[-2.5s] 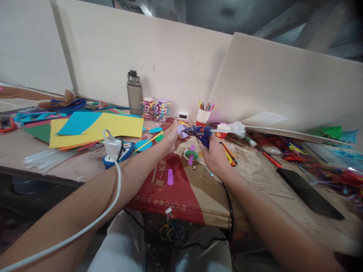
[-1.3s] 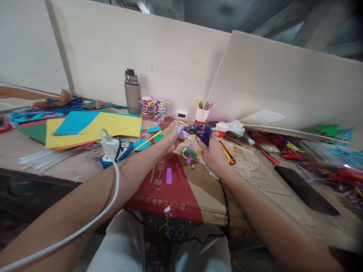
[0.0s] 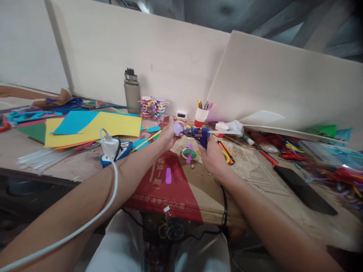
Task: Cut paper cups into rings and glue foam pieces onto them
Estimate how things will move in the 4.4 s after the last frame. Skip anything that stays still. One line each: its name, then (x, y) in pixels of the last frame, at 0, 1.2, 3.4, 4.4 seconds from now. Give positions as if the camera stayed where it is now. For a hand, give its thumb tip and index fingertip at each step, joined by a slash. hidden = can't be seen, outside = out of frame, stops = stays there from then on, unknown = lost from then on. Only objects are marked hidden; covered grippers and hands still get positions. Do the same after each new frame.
blue hot glue gun: (201, 134) (203, 131) (244, 150) (250, 155)
cup ring with lavender base: (178, 128) (183, 134) (178, 129) (182, 132)
green foam disc with purple strips: (189, 153) (189, 153) (189, 153) (194, 141)
right hand: (200, 144)/(200, 136) (200, 142)/(199, 133) (242, 152)/(246, 150) (195, 141)/(202, 141)

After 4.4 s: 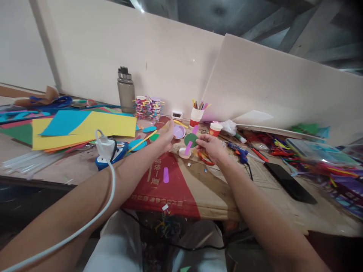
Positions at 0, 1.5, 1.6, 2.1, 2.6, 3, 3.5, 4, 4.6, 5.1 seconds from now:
left hand: (174, 118)/(182, 127) (197, 141)/(195, 136) (196, 141)/(195, 136) (196, 141)/(195, 136) (195, 138)/(194, 134) (197, 139)/(195, 135) (197, 140)/(195, 137) (192, 143)/(194, 141) (194, 141)/(193, 144) (195, 141)/(193, 143)
right hand: (191, 141)/(198, 141) (196, 137)/(197, 137) (197, 137)/(197, 137) (196, 137)/(198, 137) (195, 136)/(195, 132) (194, 137)/(196, 136) (193, 140)/(197, 139) (191, 141)/(195, 139) stops

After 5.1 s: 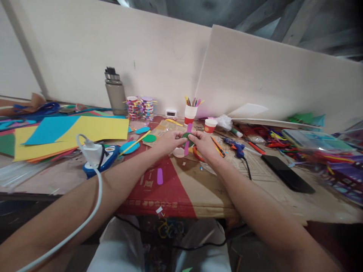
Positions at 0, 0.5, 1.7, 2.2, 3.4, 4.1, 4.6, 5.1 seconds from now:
green foam disc with purple strips: (188, 137) (186, 135) (180, 131) (175, 130) (183, 129) (186, 127) (184, 129) (184, 130)
white paper cup ring: (179, 152) (179, 152) (179, 152) (179, 152) (187, 131) stops
left hand: (188, 140)/(187, 142) (187, 140)/(184, 137) (180, 134)/(180, 135) (176, 131)/(174, 131) (184, 137)/(188, 130) (186, 141)/(190, 123) stops
right hand: (187, 136)/(188, 138) (186, 138)/(186, 138) (181, 142)/(178, 141) (185, 139)/(185, 138) (184, 136)/(189, 125) (186, 136)/(193, 126) (186, 137)/(192, 128) (187, 136)/(193, 129)

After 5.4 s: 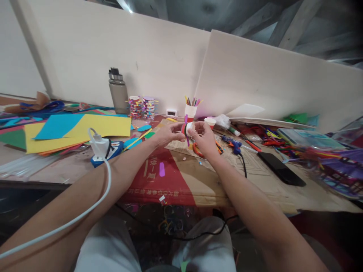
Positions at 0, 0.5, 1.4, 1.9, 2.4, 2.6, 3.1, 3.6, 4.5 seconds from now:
green foam disc with purple strips: (185, 129) (185, 127) (186, 126) (185, 124) (185, 127) (185, 127) (187, 141) (186, 141) (174, 126)
white paper cup ring: (191, 130) (189, 130) (190, 129) (190, 130) (188, 134) (187, 134) (186, 133) (186, 134) (184, 139)
left hand: (187, 138)/(191, 125) (187, 138)/(191, 122) (191, 138)/(195, 129) (191, 138)/(195, 123) (189, 144)/(195, 132) (189, 141)/(194, 134) (185, 137)/(189, 134) (185, 133)/(189, 132) (175, 126)/(175, 123)
right hand: (188, 130)/(194, 126) (185, 133)/(192, 126) (185, 133)/(194, 124) (185, 132)/(192, 124) (183, 136)/(191, 131) (186, 133)/(190, 133) (190, 130)/(189, 133) (183, 138)/(187, 131) (181, 142)/(186, 138)

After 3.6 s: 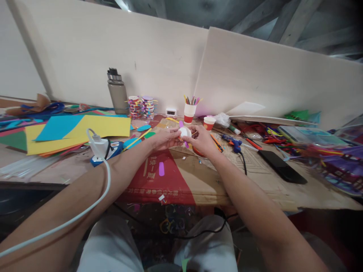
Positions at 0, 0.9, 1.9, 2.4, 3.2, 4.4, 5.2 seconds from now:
blue hot glue gun: (236, 144) (236, 144) (236, 144) (232, 141) (231, 121) (196, 124) (198, 124)
green foam disc with purple strips: (185, 141) (173, 126) (170, 128) (169, 127) (170, 127) (175, 125) (175, 124)
white paper cup ring: (185, 133) (183, 139) (180, 147) stops
left hand: (184, 133)/(188, 131) (174, 126)/(174, 123) (173, 129)/(172, 124) (173, 129)/(171, 125) (171, 130)/(170, 125) (179, 129)/(178, 123) (180, 128)/(178, 122)
right hand: (183, 138)/(186, 130) (181, 142)/(186, 137) (202, 129)/(202, 130) (231, 144)/(230, 142) (222, 130)/(228, 125) (194, 133)/(194, 126) (195, 134)/(195, 125)

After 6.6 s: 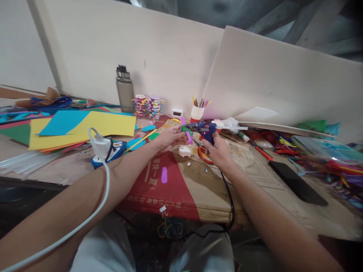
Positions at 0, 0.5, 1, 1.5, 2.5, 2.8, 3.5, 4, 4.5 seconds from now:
blue hot glue gun: (207, 130) (207, 131) (207, 131) (207, 131) (214, 127) (213, 128) (208, 132) (211, 131) (207, 132)
left hand: (188, 134)/(190, 129) (186, 133)/(191, 128) (184, 130)/(190, 129) (183, 129)/(189, 129) (183, 130)/(189, 127) (185, 131)/(191, 128) stops

